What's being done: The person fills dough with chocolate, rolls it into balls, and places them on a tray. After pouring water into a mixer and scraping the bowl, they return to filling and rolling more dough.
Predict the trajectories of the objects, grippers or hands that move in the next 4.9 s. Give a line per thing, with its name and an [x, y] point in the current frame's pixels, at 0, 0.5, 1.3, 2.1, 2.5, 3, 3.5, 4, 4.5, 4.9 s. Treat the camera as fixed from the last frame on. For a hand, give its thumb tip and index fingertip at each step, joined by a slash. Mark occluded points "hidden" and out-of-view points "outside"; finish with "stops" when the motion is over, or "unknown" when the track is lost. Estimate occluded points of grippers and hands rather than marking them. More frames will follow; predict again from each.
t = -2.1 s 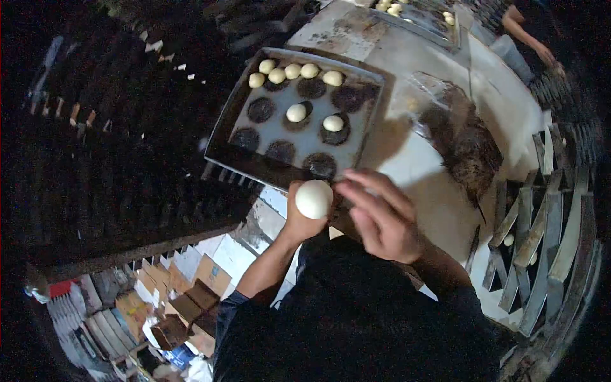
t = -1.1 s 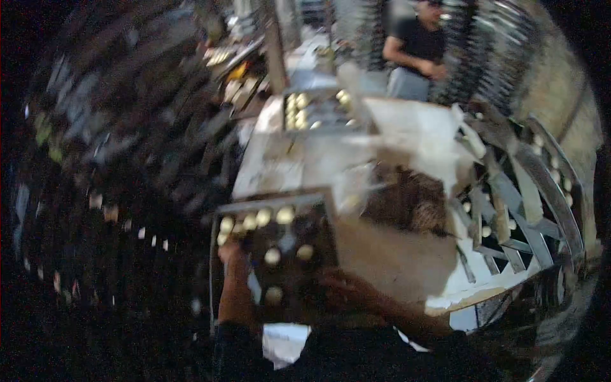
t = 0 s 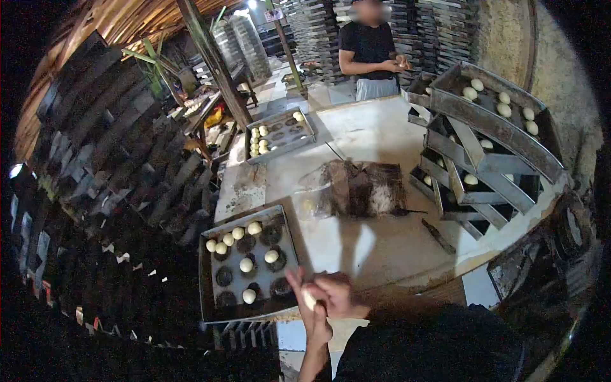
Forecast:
pale dough ball: [309, 299] [344, 285] [340, 238] [370, 209] [358, 207] [335, 224] [285, 335] [304, 312] [325, 271] [278, 302]
thin metal spoon: [411, 211] [411, 211] [382, 200] [378, 218] [392, 213] [411, 212] stops
left hand: [317, 298]/[298, 274] [333, 283]/[346, 282] [336, 235]/[339, 235] [358, 203]/[366, 200] [348, 200]/[355, 196] [355, 236]/[332, 217] [286, 347]/[278, 330] [282, 326]/[298, 298] [340, 258]/[300, 233] [290, 296]/[285, 296]
right hand: [309, 289]/[308, 285] [343, 261]/[337, 264] [387, 202]/[382, 198] [389, 210]/[379, 199] [396, 206]/[393, 199] [343, 234]/[345, 221] [289, 335]/[287, 321] [309, 313]/[303, 298] [327, 262]/[322, 253] [266, 294]/[255, 286]

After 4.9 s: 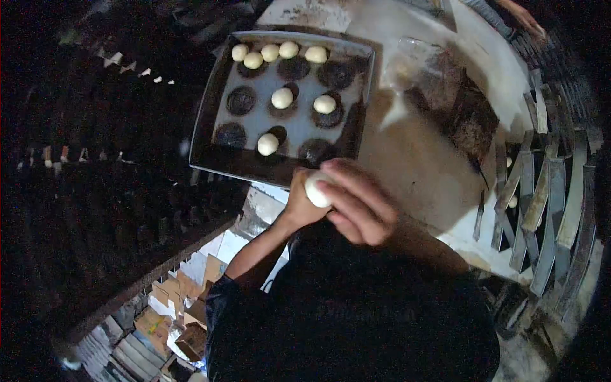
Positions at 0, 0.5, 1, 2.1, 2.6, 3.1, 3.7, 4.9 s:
pale dough ball: [319, 189] [316, 168] [314, 151] stops
pale dough ball: [253, 60] [253, 60] [265, 50] [419, 299] [450, 240] [476, 185] [449, 159] [488, 147]
thin metal spoon: [480, 173] [480, 173] [480, 173] [480, 173] [480, 173] [478, 175] [467, 129] [479, 182]
left hand: [339, 189]/[331, 184] [227, 126]/[224, 111] [289, 49]/[276, 51] [411, 284]/[407, 254] [451, 230]/[451, 230] [473, 176]/[467, 174] [445, 158]/[438, 146] [480, 136]/[480, 132]
right hand: [336, 206]/[327, 187] [310, 176]/[304, 146] [401, 169]/[408, 145] [426, 294]/[436, 271] [469, 222]/[462, 209] [483, 175]/[489, 166] [472, 134]/[476, 135] [493, 175]/[500, 160]

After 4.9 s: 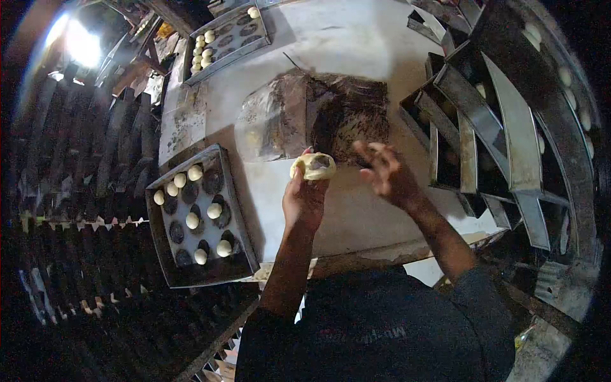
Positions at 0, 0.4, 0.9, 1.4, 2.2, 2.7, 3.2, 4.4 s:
pale dough ball: [313, 167] [293, 210] [229, 341] [241, 337] [187, 303] [159, 264] hidden [173, 232]
pale dough ball: [159, 197] [159, 197] [159, 197] [159, 197] [159, 197] [159, 197] [159, 197] [251, 298]
left hand: [294, 166]/[307, 152] [258, 231]/[275, 202] [230, 379]/[208, 343] [241, 362]/[214, 352] [170, 303]/[157, 292] [167, 279]/[160, 267] [151, 224]/[152, 218] [234, 354]/[220, 325]
right hand: [368, 172]/[364, 151] [317, 217]/[310, 210] [232, 369]/[223, 370] [235, 370]/[226, 364] [175, 305]/[173, 302] [144, 269]/[140, 264] [159, 251]/[147, 236] [228, 344]/[220, 334]

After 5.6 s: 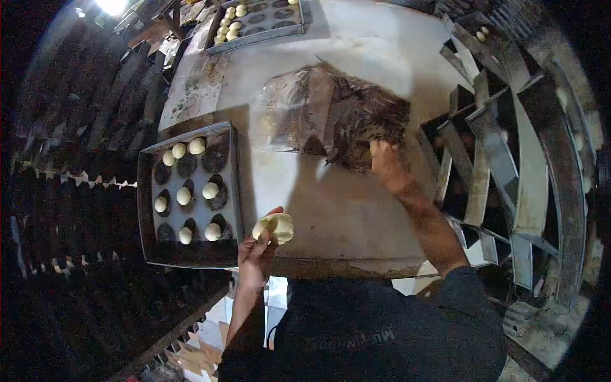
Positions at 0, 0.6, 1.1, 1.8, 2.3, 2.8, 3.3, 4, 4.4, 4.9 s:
pale dough ball: [274, 228] [265, 217] [296, 186] [333, 162] [261, 234] [223, 339] [224, 313] [182, 253] [167, 271] [162, 237]
thin metal spoon: [375, 141] [358, 140] [361, 150] [407, 170] [407, 170] [407, 170] [407, 170] [407, 170] hidden hidden
left hand: [265, 231]/[274, 216] [248, 221]/[254, 199] [288, 188]/[295, 176] [322, 165]/[336, 150] [261, 316]/[207, 281] [214, 372]/[196, 370] [175, 368]/[192, 349] [166, 256]/[161, 253] [163, 268]/[163, 264] [113, 258]/[111, 252]
right hand: [378, 154]/[378, 146] [368, 147]/[364, 139] [371, 158]/[372, 161] [390, 180]/[392, 165] [246, 319]/[245, 316] [208, 378]/[196, 370] [200, 354]/[187, 346] [143, 273]/[131, 263] [144, 280]/[136, 273] [149, 249]/[137, 237]

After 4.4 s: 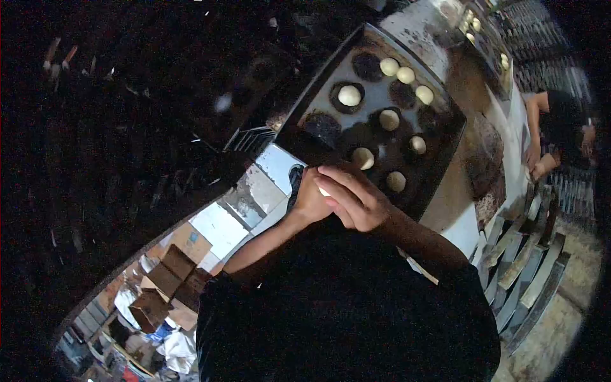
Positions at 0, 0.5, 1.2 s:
pale dough ball: [324, 188] [317, 128] [336, 124]
left hand: [345, 190]/[343, 182] [262, 109]/[256, 92] [352, 182]/[355, 130]
right hand: [333, 199]/[326, 179] [324, 143]/[318, 111] [419, 101]/[427, 81]

